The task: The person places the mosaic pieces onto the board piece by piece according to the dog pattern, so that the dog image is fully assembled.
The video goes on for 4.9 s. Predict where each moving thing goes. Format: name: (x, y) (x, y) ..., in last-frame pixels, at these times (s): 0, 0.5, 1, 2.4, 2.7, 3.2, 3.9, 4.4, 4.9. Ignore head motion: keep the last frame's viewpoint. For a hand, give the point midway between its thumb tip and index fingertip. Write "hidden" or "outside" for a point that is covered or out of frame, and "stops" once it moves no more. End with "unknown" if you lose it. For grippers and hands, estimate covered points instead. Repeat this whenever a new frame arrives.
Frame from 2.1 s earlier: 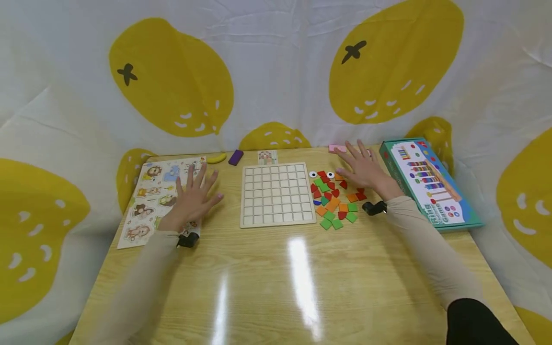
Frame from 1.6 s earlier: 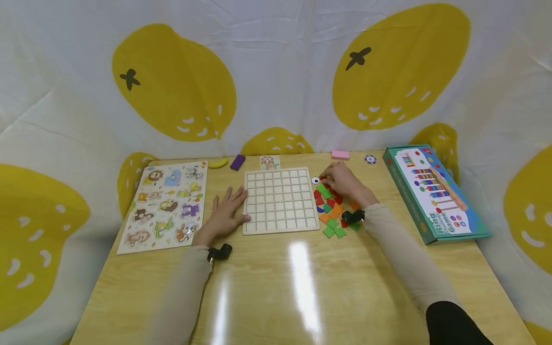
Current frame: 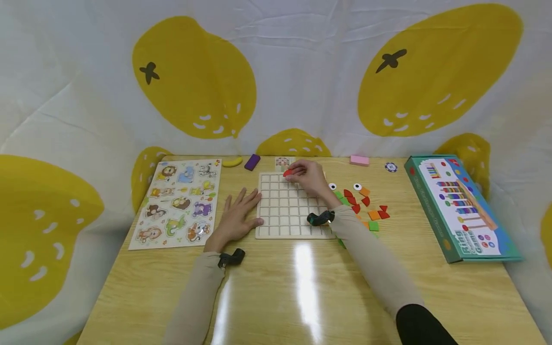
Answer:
red quarter-circle tile: (288, 172) (274, 179) stops
orange square tile: (365, 192) (365, 192) hidden (290, 169) (282, 177) stops
red quarter-circle tile: (348, 194) (348, 194) (348, 194) (348, 194) (348, 194) (348, 194) (348, 194) (331, 164) (292, 174)
right hand: (287, 173) (272, 178) (318, 171) (292, 170) (283, 177) (289, 175) (346, 193) (330, 165) (291, 174)

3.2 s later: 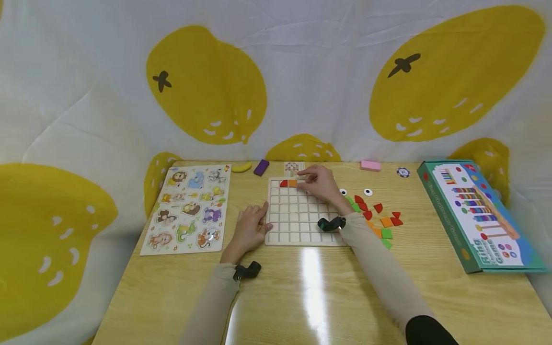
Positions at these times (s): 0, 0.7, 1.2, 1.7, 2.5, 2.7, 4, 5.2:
red quarter-circle tile: (358, 199) (359, 199) (342, 170) (301, 180) stops
red quarter-circle tile: (363, 206) (363, 206) (363, 206) (363, 206) (363, 206) (354, 203) (295, 180) (276, 191)
right hand: (299, 180) (357, 198) (341, 171) (300, 180) (308, 180) (340, 188) (296, 181) (302, 187)

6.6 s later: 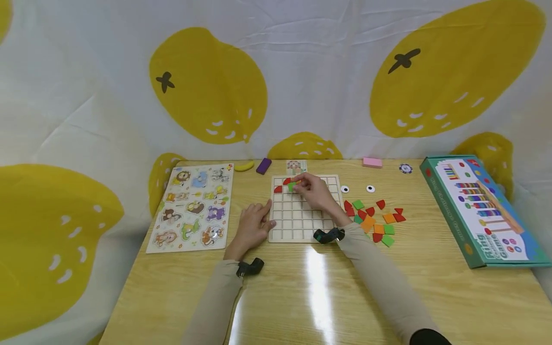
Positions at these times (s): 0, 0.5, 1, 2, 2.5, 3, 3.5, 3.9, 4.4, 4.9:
green square tile: (292, 187) (278, 196) stops
red quarter-circle tile: (348, 205) (348, 205) (348, 205) (347, 204) (341, 193) (290, 196) (277, 205) stops
right hand: (293, 185) (276, 196) (284, 193) (350, 205) (343, 191) (291, 195) (274, 203) (274, 203) (288, 198) (344, 190)

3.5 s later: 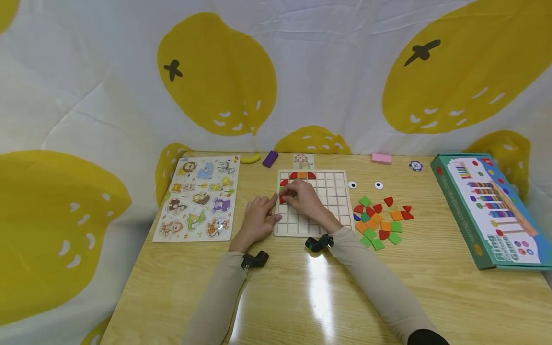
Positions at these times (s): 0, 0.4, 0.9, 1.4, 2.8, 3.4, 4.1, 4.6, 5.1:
white eye tile: (353, 185) (353, 185) (353, 185) (353, 186) (293, 182) stops
white eye tile: (379, 185) (379, 185) (379, 185) (379, 185) (379, 185) (379, 185) (378, 185) (377, 185) (333, 175)
right hand: (281, 197) (280, 198) (295, 193) (351, 186) (292, 183) (292, 184) (358, 175) (376, 184) (332, 175)

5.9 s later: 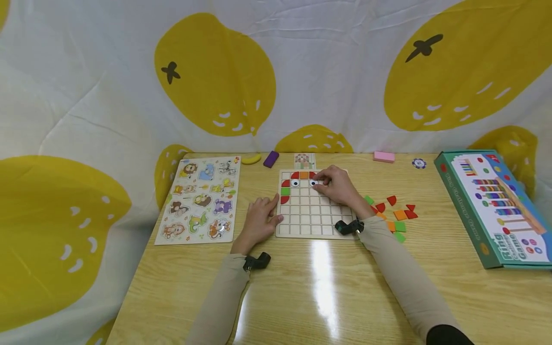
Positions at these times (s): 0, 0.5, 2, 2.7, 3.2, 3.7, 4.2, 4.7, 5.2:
red triangle tile: (411, 207) (411, 207) (391, 185) (316, 174) (306, 179) (303, 183) stops
red quarter-circle tile: (392, 200) (392, 200) (392, 200) (392, 200) (392, 200) (392, 200) (392, 200) (392, 199) (384, 192)
right hand: (314, 184) (336, 180) (391, 178) (316, 176) (303, 181) (302, 184) (313, 180) (397, 197) (385, 191)

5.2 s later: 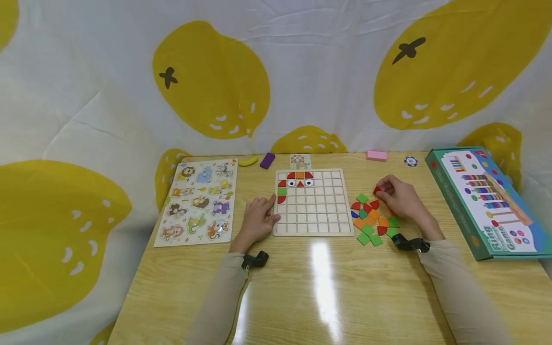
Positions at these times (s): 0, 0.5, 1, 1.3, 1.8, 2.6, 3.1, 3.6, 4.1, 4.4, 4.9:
red quarter-circle tile: (377, 190) (310, 187) stops
red quarter-circle tile: (375, 204) (375, 204) (375, 204) (375, 204) (375, 204) (314, 197) (308, 199) stops
red quarter-circle tile: (401, 210) (401, 210) (401, 210) (401, 210) (401, 210) (401, 210) (401, 210) (402, 209) (402, 209) (394, 199) (321, 182)
right hand: (379, 189) (312, 186) (309, 191) (342, 190) (377, 204) (315, 195) (311, 199) (391, 200) (406, 211) (399, 201) (324, 179)

